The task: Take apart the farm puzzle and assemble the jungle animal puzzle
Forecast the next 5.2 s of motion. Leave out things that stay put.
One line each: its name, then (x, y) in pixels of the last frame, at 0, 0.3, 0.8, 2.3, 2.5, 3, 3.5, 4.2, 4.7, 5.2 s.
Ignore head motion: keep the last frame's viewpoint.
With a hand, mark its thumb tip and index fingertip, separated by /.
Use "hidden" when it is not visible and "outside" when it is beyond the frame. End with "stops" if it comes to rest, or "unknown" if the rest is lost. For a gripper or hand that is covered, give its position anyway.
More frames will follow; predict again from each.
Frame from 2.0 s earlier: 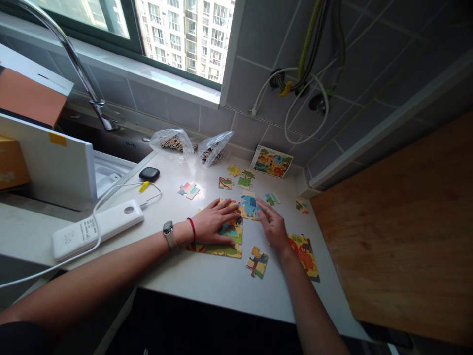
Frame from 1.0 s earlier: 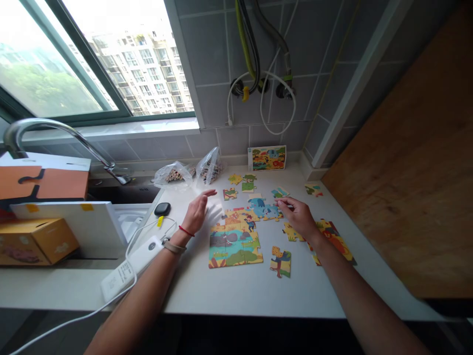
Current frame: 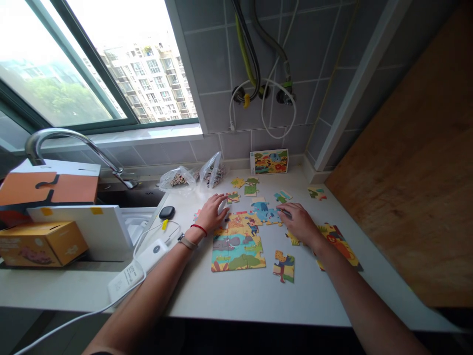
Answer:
puzzle piece with red tree branches: (234, 198) (234, 198) (229, 199) (227, 194) (226, 196) (223, 197) hidden hidden (220, 198) (220, 198)
green treetop puzzle piece: (251, 188) (251, 188) (251, 188) (251, 188) (251, 188) (251, 188) (249, 189) (286, 188) (299, 192) (299, 193)
left hand: (227, 207)/(229, 198) (232, 203)/(233, 192) (229, 207)/(226, 193) (224, 191)/(225, 195) (224, 194)/(222, 189) (220, 201)/(222, 196) (223, 201)/(226, 200) (230, 205)/(233, 204) (283, 205)/(280, 191) (276, 200)/(278, 186)
right hand: (279, 211)/(274, 209) (285, 205)/(280, 204) (284, 204)/(280, 205) (279, 207)/(277, 207) (279, 206)/(278, 206) (277, 206)/(275, 206) (250, 198)/(245, 187) (286, 188)/(289, 179) (300, 194)/(302, 184) (303, 194)/(301, 184)

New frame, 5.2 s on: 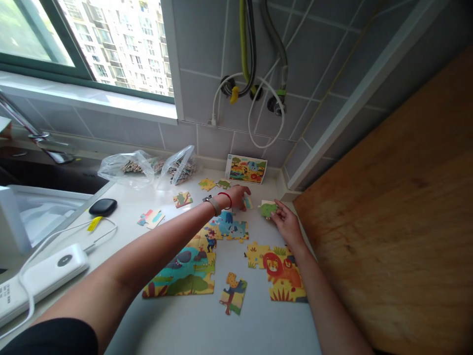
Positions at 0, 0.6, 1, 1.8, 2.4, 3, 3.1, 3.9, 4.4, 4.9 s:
green treetop puzzle piece: (268, 209) (259, 208) (252, 208) (251, 209) (250, 209) hidden hidden hidden hidden hidden
blue and green puzzle piece: (247, 202) (228, 196) (224, 202) (245, 218) (257, 216) (239, 213) stops
left hand: (244, 211)/(250, 196) (228, 194)/(227, 188) (225, 201)/(228, 195) (240, 214)/(240, 204) (230, 205)/(233, 204) (226, 209)/(232, 205) (224, 209)/(231, 206) (223, 214)/(235, 213) stops
right hand: (271, 212)/(272, 200) (263, 211)/(262, 205) (256, 219)/(253, 215) (246, 228)/(248, 208) (256, 215)/(263, 212) (238, 204)/(239, 205) (237, 206)/(237, 206) (238, 213)/(236, 208) stops

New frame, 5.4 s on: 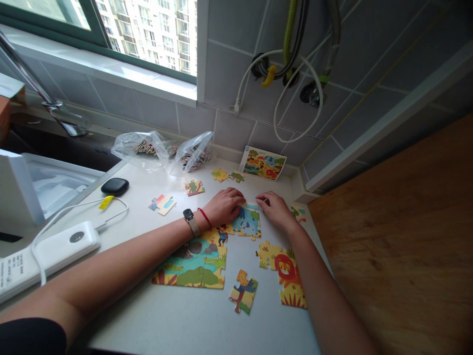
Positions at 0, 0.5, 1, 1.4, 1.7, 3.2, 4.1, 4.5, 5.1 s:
green treetop puzzle piece: hidden (269, 206) (267, 210) (263, 213) stops
left hand: (238, 208)/(247, 204) (228, 202)/(243, 194) (227, 199)/(241, 194) (232, 206)/(245, 207) (232, 207)/(245, 210) (237, 209)/(245, 211) (201, 228)/(223, 192) (195, 228)/(221, 193) (228, 194)/(229, 182)
right hand: (259, 201)/(255, 199) (271, 214)/(268, 200) (269, 218)/(266, 206) (267, 221)/(264, 207) (267, 220)/(259, 209) (261, 207)/(266, 205) (269, 217)/(267, 208) (266, 220)/(264, 209) (267, 221)/(265, 209)

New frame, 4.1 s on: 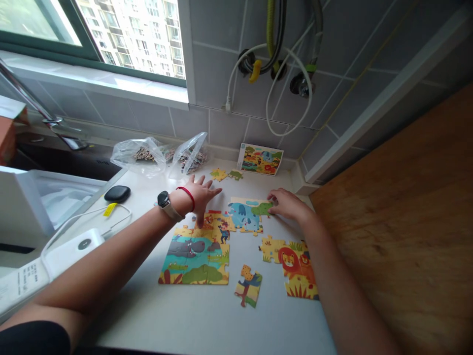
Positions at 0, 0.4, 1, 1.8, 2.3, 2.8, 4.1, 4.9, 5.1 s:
puzzle piece with red tree branches: hidden hidden hidden hidden hidden hidden (198, 189) (233, 182) (237, 184)
left hand: (203, 228)/(222, 191) (197, 228)/(221, 192) (227, 193)/(228, 181) (229, 188)/(230, 188) (226, 186)/(229, 186) (223, 181)/(230, 182) (194, 192)/(197, 182) (226, 184)/(223, 181) (228, 186)/(226, 182)

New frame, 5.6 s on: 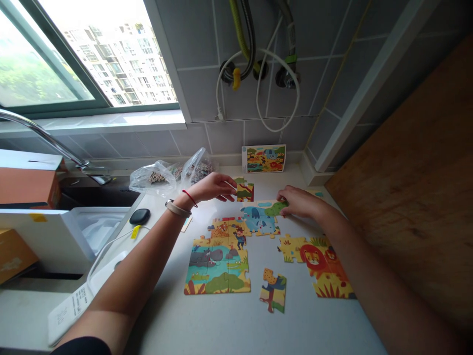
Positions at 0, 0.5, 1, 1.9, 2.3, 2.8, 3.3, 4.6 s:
puzzle piece with red tree branches: (245, 191) (269, 200) (285, 223) stops
left hand: (239, 193)/(236, 189) (263, 202)/(258, 200) (272, 224)/(278, 222) (274, 231)/(282, 230) (271, 230)/(280, 226) (272, 230)/(279, 229) (271, 229)/(279, 219) (276, 239)/(283, 224)
right hand: (283, 213)/(278, 203) (278, 190)/(273, 187) (289, 221)/(292, 216) (288, 222)/(292, 220) (285, 221)/(290, 217) (281, 219)/(290, 219) (279, 218)/(288, 220) (308, 261)/(303, 242)

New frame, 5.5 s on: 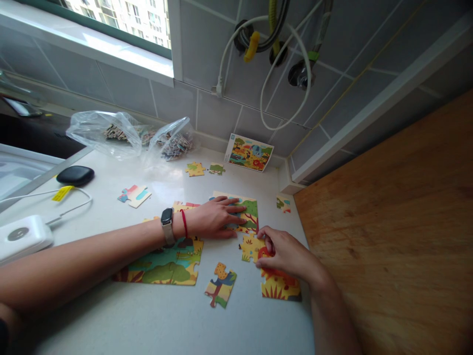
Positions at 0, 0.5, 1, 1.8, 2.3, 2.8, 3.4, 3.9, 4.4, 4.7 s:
yellow lion cub puzzle piece: (251, 248) (249, 247) (240, 248) (232, 248) (227, 247) (214, 239) (210, 236) stops
left hand: (236, 236)/(249, 224) (236, 235)/(246, 225) (235, 187)/(236, 199) (209, 232)/(211, 229) (200, 227)/(205, 222) (203, 228)/(202, 223) (199, 224)/(201, 221) stops
right hand: (258, 264)/(258, 243) (258, 263)/(257, 243) (247, 266)/(247, 243) (240, 267)/(239, 244) (234, 264)/(235, 240) (221, 255)/(222, 235) (216, 246)/(216, 229) stops

